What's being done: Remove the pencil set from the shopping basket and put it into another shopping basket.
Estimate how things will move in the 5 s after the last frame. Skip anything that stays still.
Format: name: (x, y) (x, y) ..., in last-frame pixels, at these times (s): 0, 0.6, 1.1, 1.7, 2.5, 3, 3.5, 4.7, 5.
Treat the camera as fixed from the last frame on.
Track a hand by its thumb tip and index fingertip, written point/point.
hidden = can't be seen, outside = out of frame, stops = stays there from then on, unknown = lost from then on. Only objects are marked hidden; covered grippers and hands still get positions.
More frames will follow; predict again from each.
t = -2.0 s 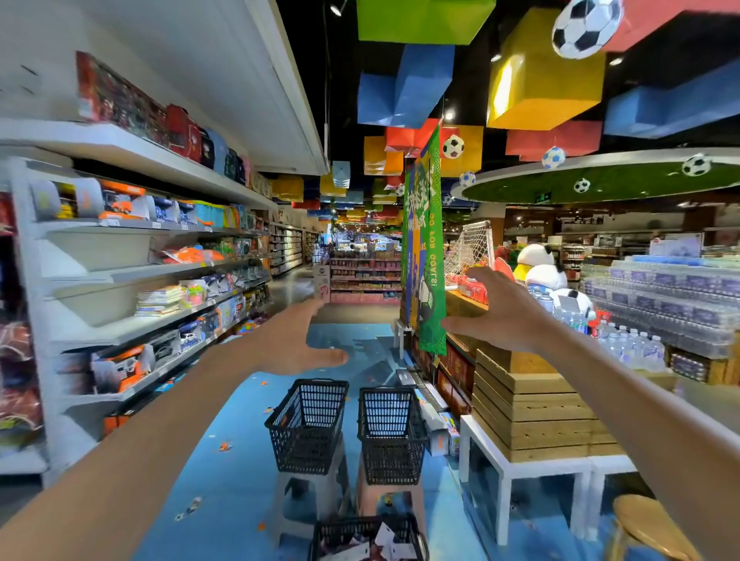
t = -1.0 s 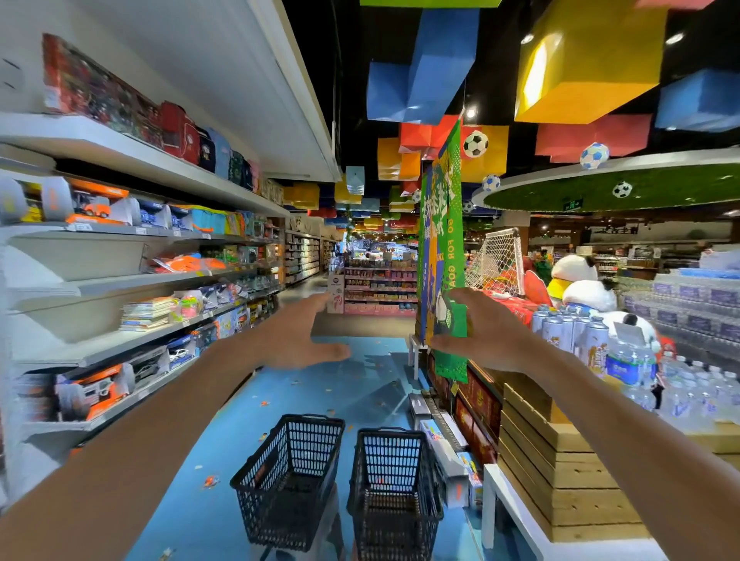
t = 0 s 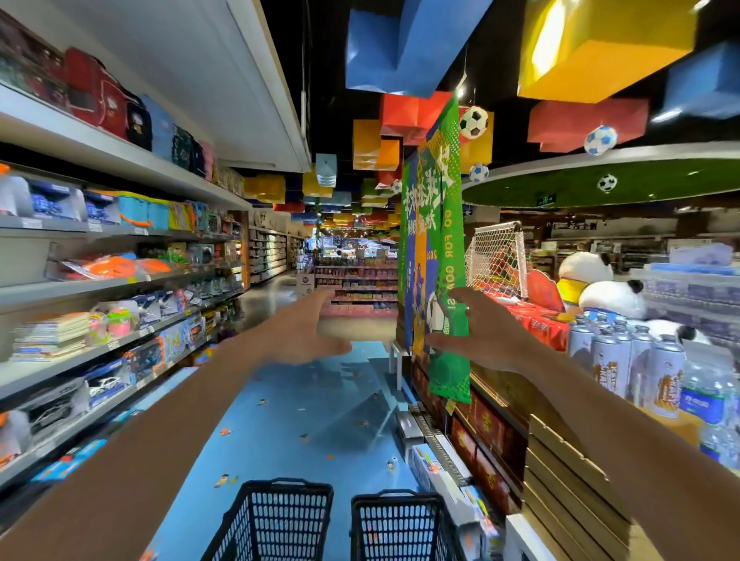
left hand: (354, 346)/(334, 290) (441, 413)/(400, 318) outside/(529, 402) unknown
right hand: (425, 338)/(448, 288) (566, 408)/(566, 325) outside unknown

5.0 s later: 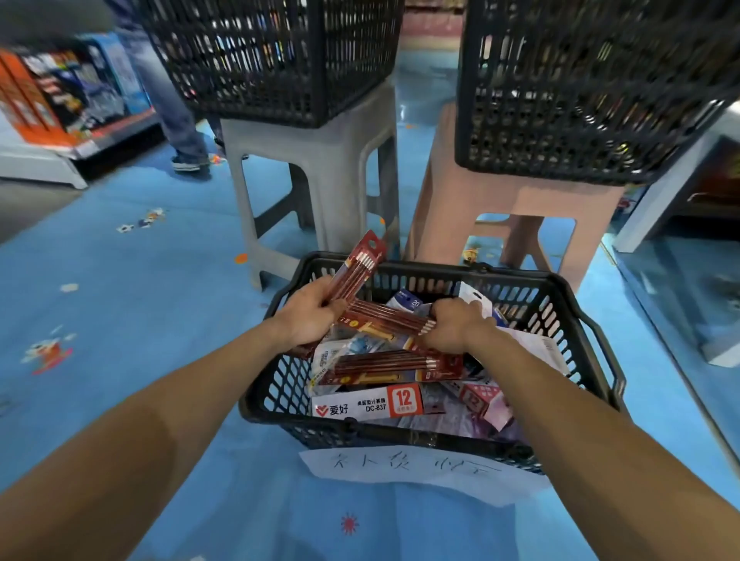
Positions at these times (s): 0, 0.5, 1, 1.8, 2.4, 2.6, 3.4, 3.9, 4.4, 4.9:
red pencil pack: (348, 281) (337, 281) (367, 288) hidden hidden hidden (373, 258) (343, 268) (331, 268) (320, 264)
red pencil pack: (385, 323) (428, 283) (387, 311) (337, 305) (343, 311) (343, 309) hidden hidden hidden hidden
red pencil pack: (391, 368) (391, 368) (391, 368) (368, 363) (401, 303) (405, 303) (387, 312) (353, 320) (340, 323) (334, 318)
red pencil pack: hidden hidden hidden (412, 375) (412, 375) (412, 375) (412, 375) (412, 375) (399, 381) (398, 338)
left hand: (345, 298)/(350, 288) (346, 286)/(351, 276) (378, 275)/(396, 306) (357, 304)/(349, 289) (357, 296)/(357, 294) (354, 290)/(353, 295) (379, 272)/(383, 297) (375, 317)/(367, 303) (365, 319)/(355, 300) (360, 305)/(344, 293)
right hand: (408, 343)/(429, 336) (444, 263)/(449, 249) (419, 261)/(428, 250) (404, 351)/(414, 341) (436, 243)/(446, 248) (440, 239)/(449, 244) (424, 246)/(420, 251) (419, 316)/(434, 338) (444, 380)/(454, 382) (451, 293)/(447, 285)

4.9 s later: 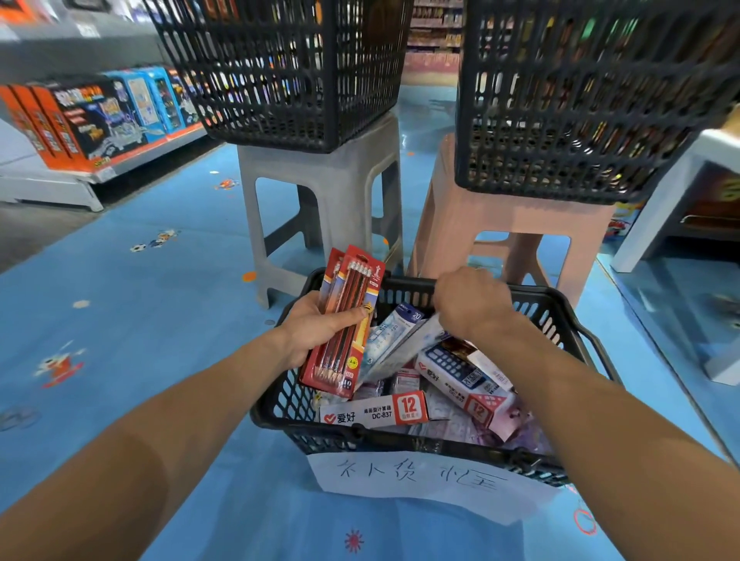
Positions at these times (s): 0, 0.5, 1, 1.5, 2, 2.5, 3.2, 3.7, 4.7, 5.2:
red pencil pack: (405, 342) (404, 295) (379, 323) (383, 319) (373, 295) (366, 11) outside (513, 96) (497, 142) (493, 145)
left hand: (367, 315)/(351, 305) (359, 291)/(352, 303) (377, 281)/(381, 306) (376, 277)/(398, 298) (372, 259)/(380, 284) (352, 4)/(372, 32) outside (505, 58)/(515, 70) (528, 71)/(512, 83) outside
right hand: (453, 304)/(450, 297) (407, 262)/(411, 251) (394, 274)/(414, 261) (383, 272)/(371, 288) (362, 271)/(367, 259) outside outside (521, 42)/(512, 45) (520, 75)/(523, 86) outside

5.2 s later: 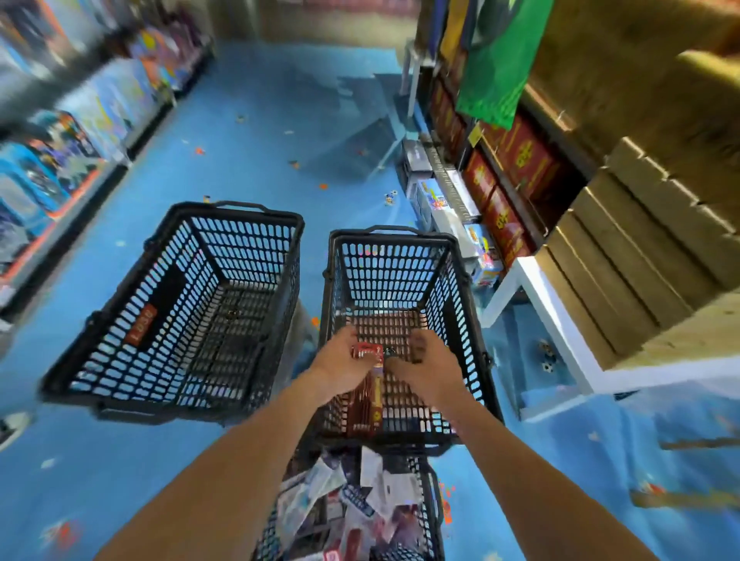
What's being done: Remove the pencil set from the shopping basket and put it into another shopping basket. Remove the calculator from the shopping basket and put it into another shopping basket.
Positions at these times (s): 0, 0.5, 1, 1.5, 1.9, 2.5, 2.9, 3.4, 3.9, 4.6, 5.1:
white boxed calculator: (313, 560) (313, 560) (313, 560) (313, 560) (310, 544) (301, 491) (298, 489) (296, 497) (288, 511) (290, 513) hidden
white boxed calculator: (358, 502) (358, 502) (358, 502) (358, 502) (358, 502) (364, 509) (353, 488) (340, 492) (321, 487) stops
left hand: (381, 358)/(375, 337) (295, 490)/(278, 501) outside/(298, 559) outside/(325, 546) (306, 526)/(316, 495) (303, 499)/(305, 479) (298, 499)/(298, 478) (297, 494)/(298, 481) (288, 487)/(306, 489) (313, 508)/(314, 488) (313, 509)/(321, 480)
right hand: (387, 359)/(402, 339) (313, 515)/(322, 495) outside (328, 535)/(338, 546) (318, 523)/(321, 522) (345, 507)/(355, 496) (353, 506)/(354, 491) (345, 502)/(349, 491) (331, 504)/(327, 491) (334, 482)/(335, 473) (330, 481)/(332, 468)

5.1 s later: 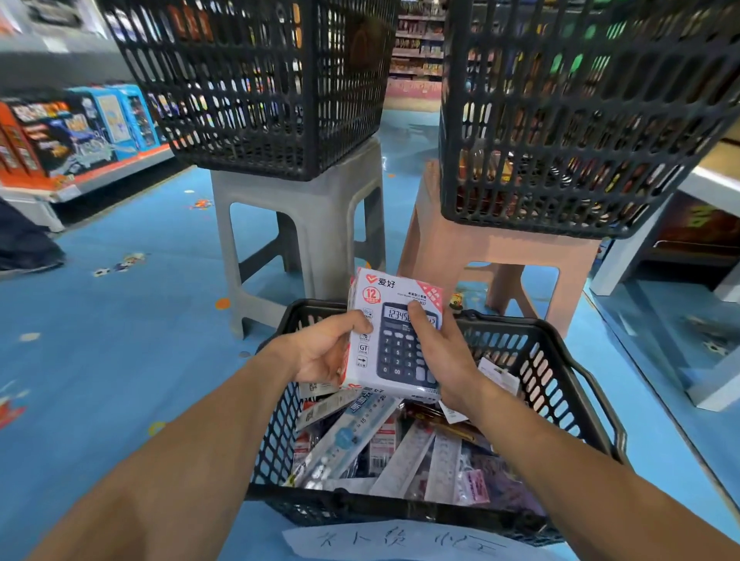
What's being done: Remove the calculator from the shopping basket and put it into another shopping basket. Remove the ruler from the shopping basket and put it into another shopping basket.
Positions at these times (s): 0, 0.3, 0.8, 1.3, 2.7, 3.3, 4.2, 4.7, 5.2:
white boxed calculator: (394, 335) (392, 335) (334, 221) outside (549, 214) (559, 182) (572, 185) stops
left hand: (376, 336)/(387, 333) (372, 335)/(378, 339) (274, 177)/(306, 195) unknown
right hand: (411, 302)/(412, 297) (402, 309)/(410, 298) (356, 153)/(389, 121) unknown

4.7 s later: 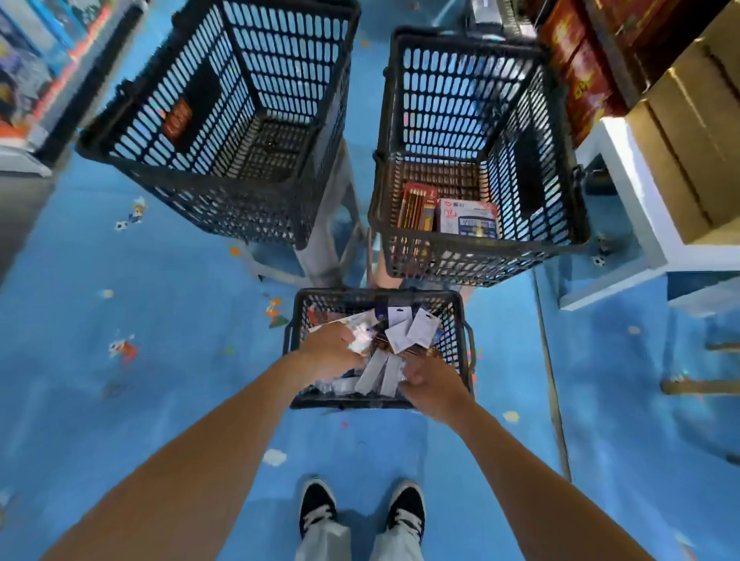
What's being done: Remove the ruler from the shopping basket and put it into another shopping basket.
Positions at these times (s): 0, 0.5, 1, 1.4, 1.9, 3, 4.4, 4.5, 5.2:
packaged ruler with blue top: (358, 341) (358, 341) (346, 367) (375, 348) (351, 355) (361, 358) (383, 351) (383, 350) (371, 352)
packaged ruler with blue top: (334, 339) (334, 339) (344, 331) (351, 325) (358, 350) hidden hidden hidden hidden
left hand: (362, 363)/(351, 347) (349, 363)/(344, 347) (341, 341)/(339, 335) (337, 339)/(338, 330) (344, 350)/(351, 340) (372, 341)/(372, 340) (341, 327)/(338, 326) (343, 325)/(345, 319) (383, 352)/(377, 318)
right hand: (405, 384)/(417, 388) (368, 362)/(372, 359) (371, 334)/(376, 335) (404, 318)/(400, 313) (382, 323)/(378, 321) (372, 323)/(377, 323) (385, 326)/(390, 317) (384, 325)/(391, 317) (389, 309)/(379, 313)

